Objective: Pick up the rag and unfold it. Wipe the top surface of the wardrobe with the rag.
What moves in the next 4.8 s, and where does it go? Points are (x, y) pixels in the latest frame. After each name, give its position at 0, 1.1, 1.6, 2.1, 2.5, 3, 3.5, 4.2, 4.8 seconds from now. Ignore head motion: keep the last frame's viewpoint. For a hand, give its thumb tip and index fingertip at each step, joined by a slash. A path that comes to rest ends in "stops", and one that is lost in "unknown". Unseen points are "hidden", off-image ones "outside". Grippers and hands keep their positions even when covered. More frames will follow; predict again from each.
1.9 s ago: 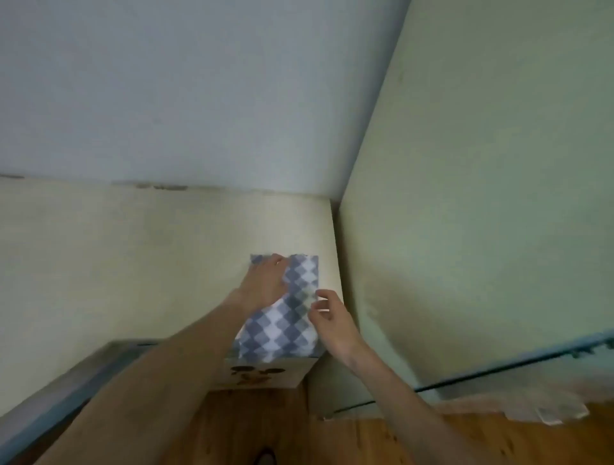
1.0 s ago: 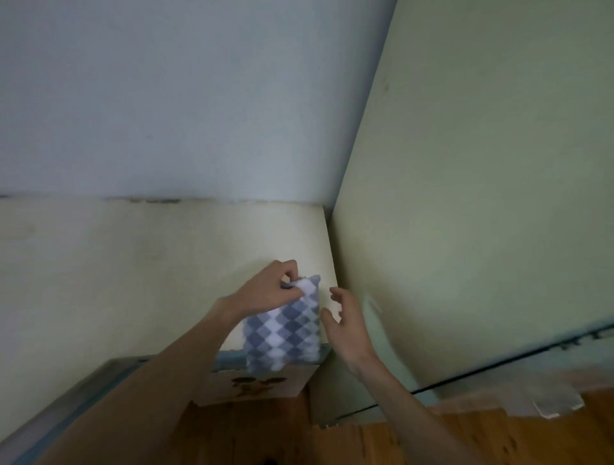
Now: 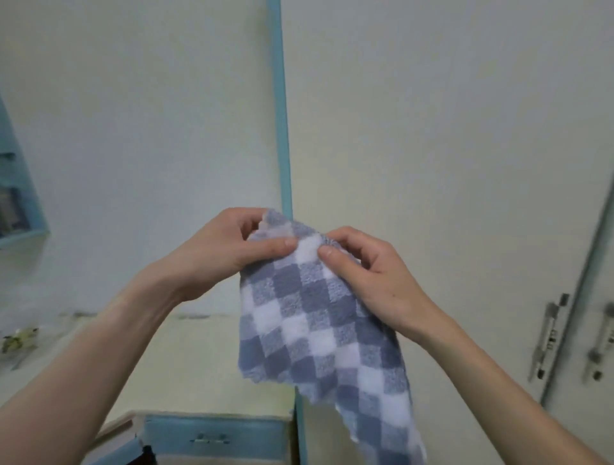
blue and white checkered rag: (321, 324) (434, 35) outside outside outside outside outside outside outside
left hand: (298, 249)/(299, 239) outside/(307, 6) outside outside outside outside outside outside outside
right hand: (320, 249)/(315, 254) outside outside outside outside outside outside outside outside

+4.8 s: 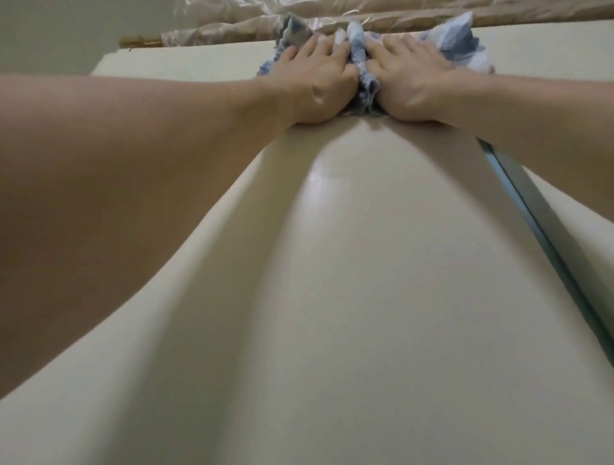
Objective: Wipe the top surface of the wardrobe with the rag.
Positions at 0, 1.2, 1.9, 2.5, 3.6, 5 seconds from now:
blue and white checkered rag: (365, 73) (187, 106) (144, 133) (230, 135) (363, 119) (251, 180)
left hand: (347, 65)/(343, 34) (154, 96)/(163, 64) (108, 123)/(126, 83) (213, 129)/(202, 83) (354, 111)/(342, 69) (225, 172)/(235, 128)
right hand: (366, 73)/(369, 35) (182, 90)/(191, 55) (142, 114)/(151, 74) (237, 116)/(232, 79) (382, 102)/(372, 66) (242, 166)/(271, 123)

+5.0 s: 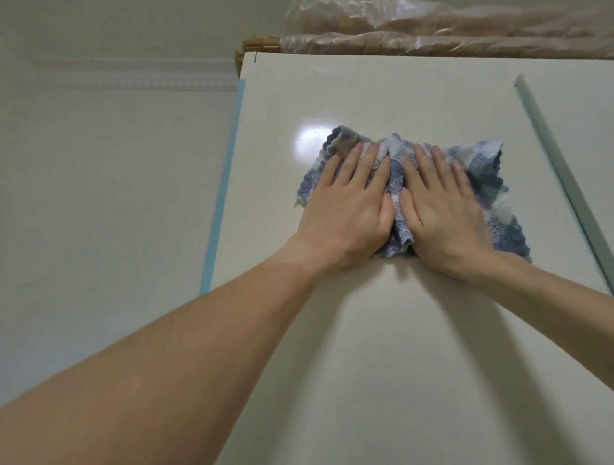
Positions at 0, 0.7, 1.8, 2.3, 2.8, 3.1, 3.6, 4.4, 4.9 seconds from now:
blue and white checkered rag: (396, 195) (301, 196) (370, 208) (486, 201) (498, 202) (508, 218) (521, 262) (325, 258) (283, 265)
left hand: (385, 190)/(382, 153) (283, 198)/(283, 156) (368, 213)/(344, 164) (488, 203)/(465, 155) (502, 203)/(483, 153) (509, 218)/(492, 168) (518, 265)/(496, 217) (309, 265)/(308, 221) (268, 275)/(260, 224)
right hand: (405, 190)/(408, 150) (303, 191)/(309, 149) (382, 203)/(373, 163) (504, 196)/(495, 157) (517, 197)/(510, 158) (531, 213)/(515, 172) (538, 260)/(530, 213) (334, 254)/(345, 205) (291, 259)/(299, 212)

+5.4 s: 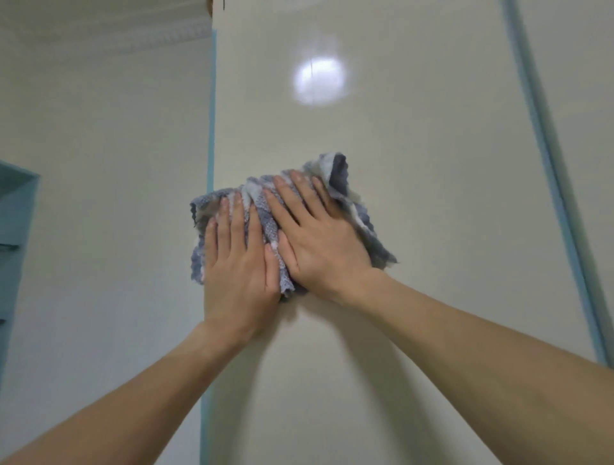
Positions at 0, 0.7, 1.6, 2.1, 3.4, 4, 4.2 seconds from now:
blue and white checkered rag: (272, 233) (403, 200) (464, 212) (467, 247) (276, 288) (278, 312) (318, 315)
left hand: (262, 242)/(245, 202) (397, 211)/(376, 165) (461, 218)/(447, 169) (456, 255)/(450, 205) (264, 297)/(252, 249) (271, 321)/(257, 273) (311, 322)/(292, 273)
right hand: (280, 226)/(274, 187) (419, 194)/(403, 156) (480, 206)/(475, 166) (480, 245)/(483, 195) (277, 282)/(284, 234) (289, 308)/(283, 263) (329, 312)/(322, 264)

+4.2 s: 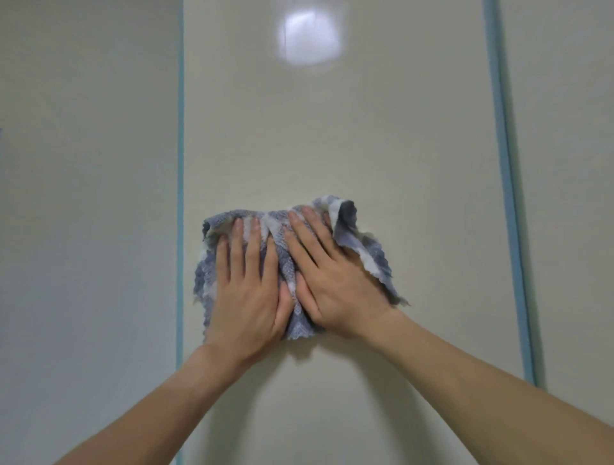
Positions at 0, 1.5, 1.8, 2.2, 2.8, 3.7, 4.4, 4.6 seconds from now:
blue and white checkered rag: (287, 268) (442, 288) (402, 302) (308, 306) (238, 334) (389, 353) (456, 367) (436, 377)
left hand: (280, 274)/(265, 231) (438, 292)/(434, 240) (390, 311)/(392, 260) (296, 314)/(297, 265) (234, 342)/(223, 294) (382, 357)/(360, 306) (447, 376)/(444, 322) (418, 389)/(423, 337)
right hand: (297, 265)/(292, 222) (453, 288)/(466, 239) (411, 303)/(428, 255) (314, 308)/(328, 259) (242, 334)/(248, 285) (401, 346)/(392, 301) (461, 368)/(476, 318) (439, 384)/(462, 336)

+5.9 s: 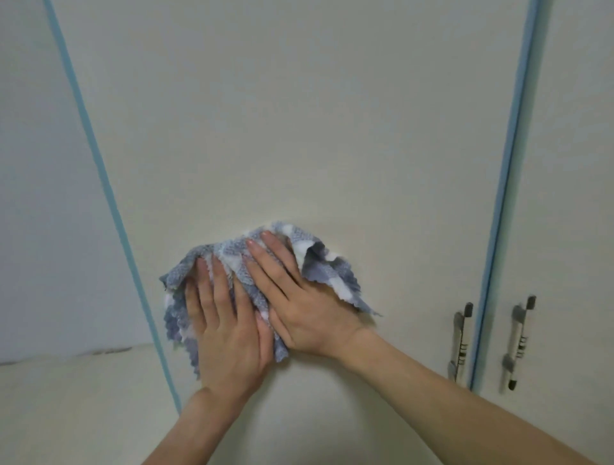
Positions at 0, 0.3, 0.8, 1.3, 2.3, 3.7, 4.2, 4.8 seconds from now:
blue and white checkered rag: (257, 295) (339, 276) (422, 261) (395, 263) (231, 321) (269, 338) (368, 325) (391, 347)
left hand: (254, 303)/(226, 259) (333, 282)/(313, 237) (419, 265)/(418, 223) (382, 266)/(393, 226) (227, 327)/(218, 283) (267, 366)/(246, 315) (366, 352)/(359, 301) (387, 377)/(386, 321)
right hand: (262, 289)/(253, 243) (347, 270)/(347, 226) (426, 260)/(453, 222) (384, 258)/(427, 233) (235, 321)/(236, 274) (279, 342)/(270, 312) (379, 330)/(381, 299) (400, 351)/(410, 321)

